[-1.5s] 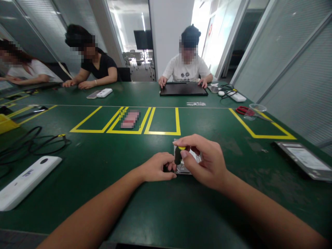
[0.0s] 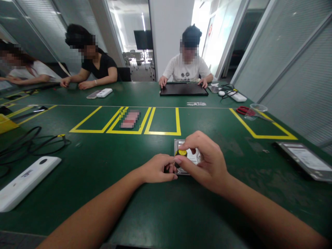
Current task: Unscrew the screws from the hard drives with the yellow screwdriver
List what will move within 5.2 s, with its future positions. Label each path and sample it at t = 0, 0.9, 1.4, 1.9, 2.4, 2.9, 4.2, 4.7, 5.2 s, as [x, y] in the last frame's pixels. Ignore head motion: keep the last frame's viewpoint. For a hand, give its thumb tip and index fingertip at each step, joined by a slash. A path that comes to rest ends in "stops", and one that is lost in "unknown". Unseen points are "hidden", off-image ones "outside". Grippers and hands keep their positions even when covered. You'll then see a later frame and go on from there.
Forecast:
right hand: [176, 158]/[181, 151] [177, 160]/[177, 150] [178, 157]/[177, 149] [177, 158]/[179, 149] [177, 158]/[179, 151] [180, 155]/[179, 149] [179, 158]/[179, 149] [177, 158]/[177, 147] [176, 159]/[175, 147]

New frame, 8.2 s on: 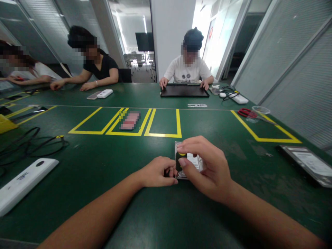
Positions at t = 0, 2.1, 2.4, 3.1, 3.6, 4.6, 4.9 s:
right hand: [182, 162]/[177, 152] [177, 164]/[176, 153] [176, 165]/[175, 152] [183, 162]/[178, 153] [180, 162]/[176, 153] stops

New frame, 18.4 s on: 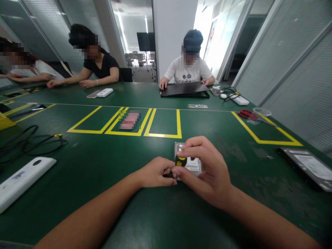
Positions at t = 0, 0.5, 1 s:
right hand: [178, 168]/[179, 157] [180, 166]/[180, 157] [183, 162]/[178, 156]

